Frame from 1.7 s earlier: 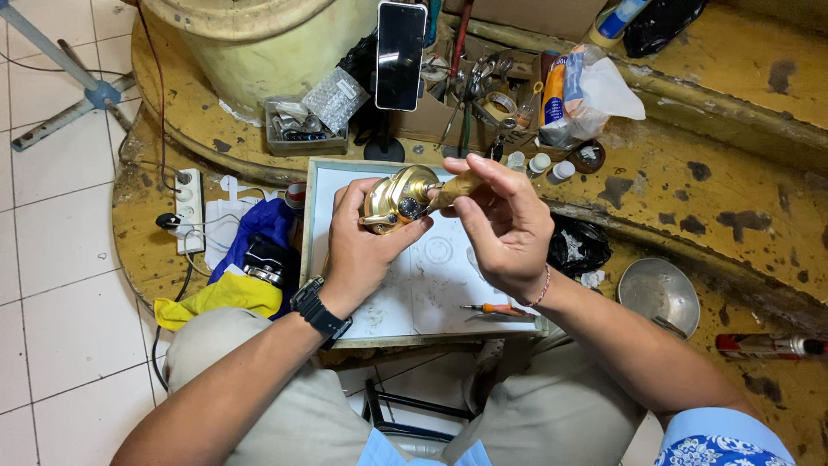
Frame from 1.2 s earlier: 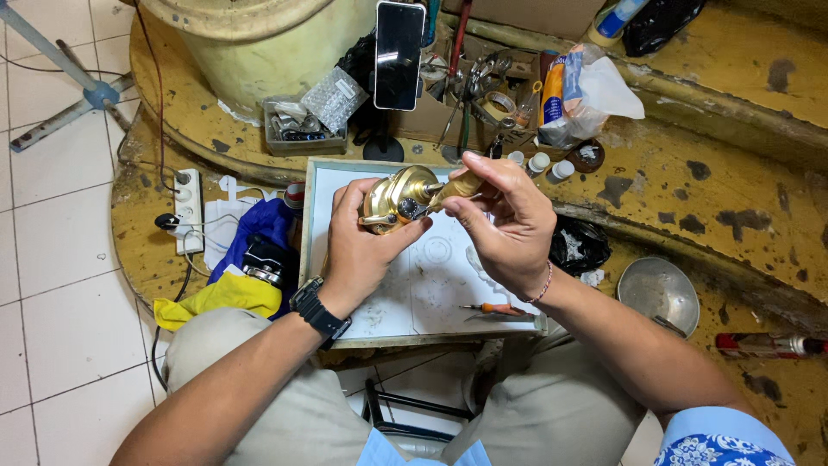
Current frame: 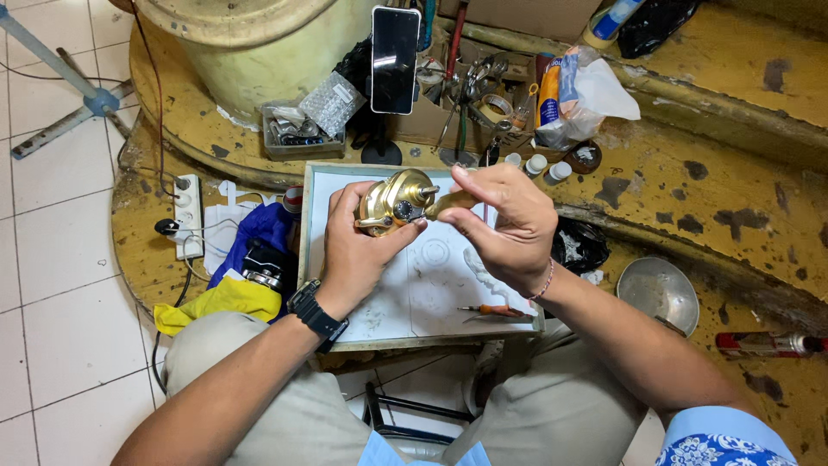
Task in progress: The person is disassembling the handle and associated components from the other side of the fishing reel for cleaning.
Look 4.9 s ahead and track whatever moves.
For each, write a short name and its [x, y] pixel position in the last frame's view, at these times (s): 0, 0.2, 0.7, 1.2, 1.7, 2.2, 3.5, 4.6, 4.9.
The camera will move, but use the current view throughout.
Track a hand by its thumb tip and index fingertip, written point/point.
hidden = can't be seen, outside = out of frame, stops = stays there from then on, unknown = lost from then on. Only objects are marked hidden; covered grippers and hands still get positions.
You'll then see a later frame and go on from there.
wooden-handled screwdriver: [450, 203] [451, 201] [450, 203] [449, 204] [446, 207] [446, 207] [430, 217] [426, 228] [452, 206]
right hand: [444, 209]/[458, 174] [457, 203]/[458, 164] [446, 211]/[458, 177] [459, 206]/[454, 171] [446, 212]/[456, 182] [452, 213]/[449, 177] [438, 223]/[431, 214] [431, 227]/[431, 231] [456, 213]/[451, 206]

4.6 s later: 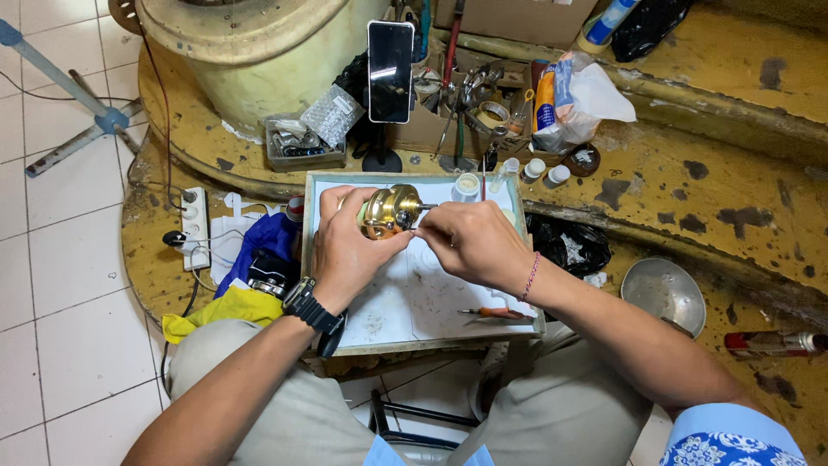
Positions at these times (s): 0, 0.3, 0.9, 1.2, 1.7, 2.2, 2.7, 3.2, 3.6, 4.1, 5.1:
gold fishing reel: [389, 211] [389, 203] [399, 214] [388, 216] [384, 219] [301, 181] [308, 217] [329, 221] [363, 242] [396, 226] [440, 245]
wooden-handled screwdriver: [423, 232] [447, 210] [466, 284] [466, 289] [481, 297] stops
small clear oil bottle: [507, 171] [507, 171] [507, 171] [507, 171] [507, 171] [507, 171] [507, 171] [507, 171] [506, 171] [486, 135] [486, 189]
left hand: [403, 236]/[380, 196] [410, 227]/[378, 189] [418, 243]/[394, 194] [406, 237]/[393, 196] [398, 226]/[400, 211] [326, 202]/[325, 191] [326, 224]/[321, 204] [334, 240]/[348, 222] [390, 279]/[371, 210] [411, 273]/[392, 177] [449, 289]/[452, 204]
right hand: [427, 230]/[427, 235] [451, 216]/[445, 210] [474, 293]/[472, 288] [466, 287]/[468, 282] [453, 219]/[449, 220] [463, 248]/[462, 248] [528, 174]/[528, 180] [490, 206]/[482, 205] [494, 184]/[506, 169] [484, 146]/[492, 130] [498, 150]/[496, 178]

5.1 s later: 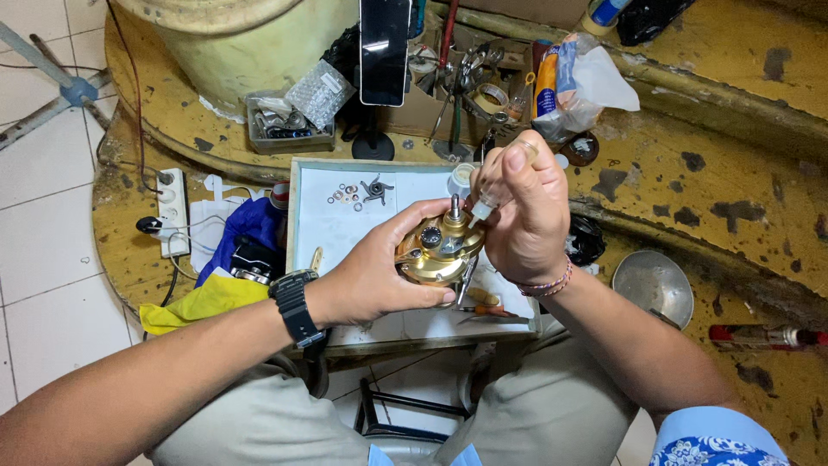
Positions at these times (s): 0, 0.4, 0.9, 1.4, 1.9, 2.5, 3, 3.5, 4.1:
small clear oil bottle: [494, 192] [505, 163] [496, 161] [487, 165] stops
right hand: [511, 149]/[506, 179] [501, 148]/[512, 166] [492, 140]/[502, 159] [475, 146]/[495, 170] [471, 148]/[496, 173] [473, 146]/[495, 172] [467, 150]/[492, 175] stops

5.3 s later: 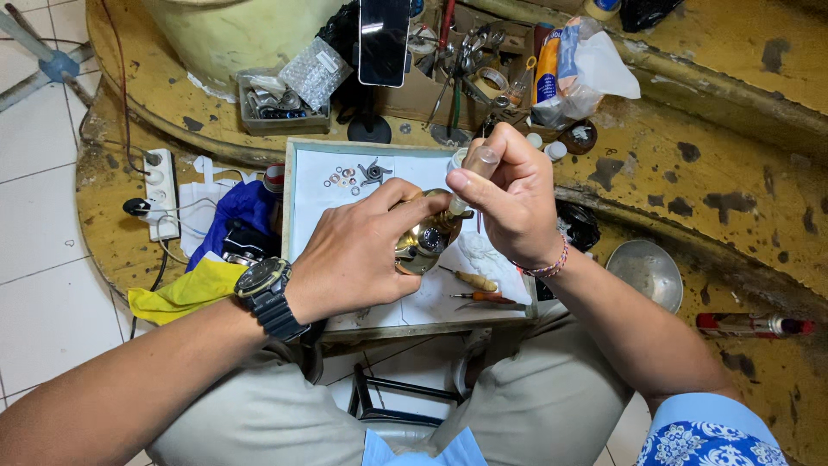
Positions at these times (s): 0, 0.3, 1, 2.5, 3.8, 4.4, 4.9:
gold fishing reel: [426, 237] [426, 234] [372, 197] [370, 214] [383, 231] [383, 233] [393, 240]
small clear oil bottle: [475, 172] [473, 172] [509, 147] hidden [518, 150] stops
thin red paintbrush: [479, 220] [479, 220] [479, 220] [523, 154] [596, 255] [606, 258] hidden
left hand: [402, 270]/[450, 205] [401, 270]/[449, 206] [396, 247]/[368, 148] [383, 259]/[373, 163] [405, 276]/[394, 197] [405, 277]/[393, 196] [376, 220]/[420, 194]
right hand: [452, 173]/[481, 179] [454, 170]/[481, 178] [507, 162]/[519, 136] [486, 151]/[483, 155] [514, 189]/[497, 196] [517, 182]/[499, 190] [560, 146]/[543, 165]

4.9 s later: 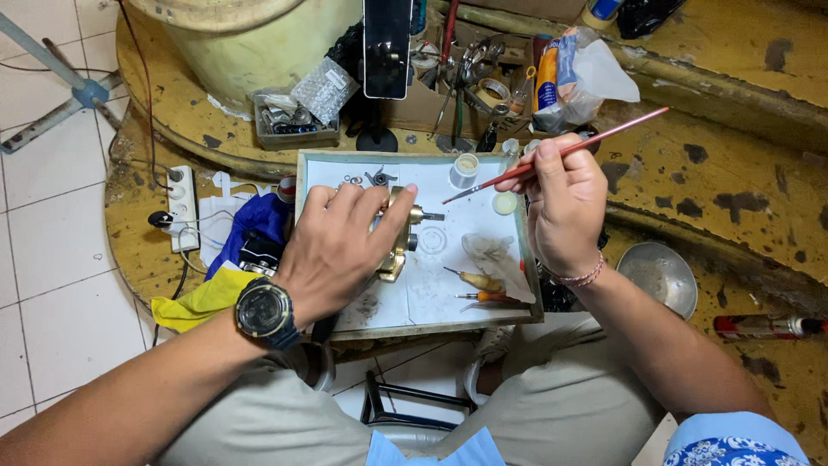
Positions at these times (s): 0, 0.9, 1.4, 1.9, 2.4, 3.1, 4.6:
gold fishing reel: [393, 233] [404, 236] [404, 233] [399, 230] [400, 230] [326, 178] [297, 165]
thin red paintbrush: [556, 155] [557, 167] [571, 168] [577, 185] [574, 187] [494, 181] [458, 177]
left hand: [378, 215]/[416, 189] [395, 220]/[431, 196] [391, 218]/[427, 195] [387, 217]/[423, 191] [386, 216]/[424, 190] [353, 197]/[307, 140] [323, 191]/[281, 126]
right hand: [547, 142]/[532, 161] [532, 163]/[514, 180] [545, 162]/[525, 177] [543, 191]/[530, 195] [538, 195]/[524, 200] [491, 196]/[494, 186] [342, 160]/[361, 165]

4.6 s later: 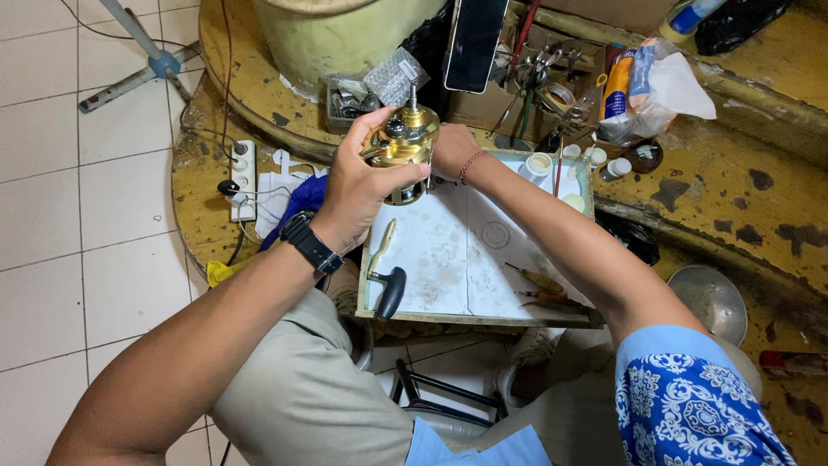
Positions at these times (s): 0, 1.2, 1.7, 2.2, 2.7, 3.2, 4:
gold fishing reel: [404, 145] [405, 145] [405, 149] [407, 149] [402, 150] [434, 169] [492, 192]
small metal washer: hidden hidden hidden hidden hidden [471, 155] [532, 179]
left hand: [428, 172]/[392, 107] [430, 173]/[391, 109] [431, 178]/[393, 110] [432, 177]/[397, 112] [429, 178]/[394, 113] [453, 204]/[430, 126] [488, 230]/[504, 152]
right hand: [415, 149]/[432, 155] [420, 156]/[432, 158] [415, 147]/[428, 154] [414, 151]/[425, 154] [403, 154]/[413, 153] [472, 149]/[474, 144] [536, 182]/[537, 177]

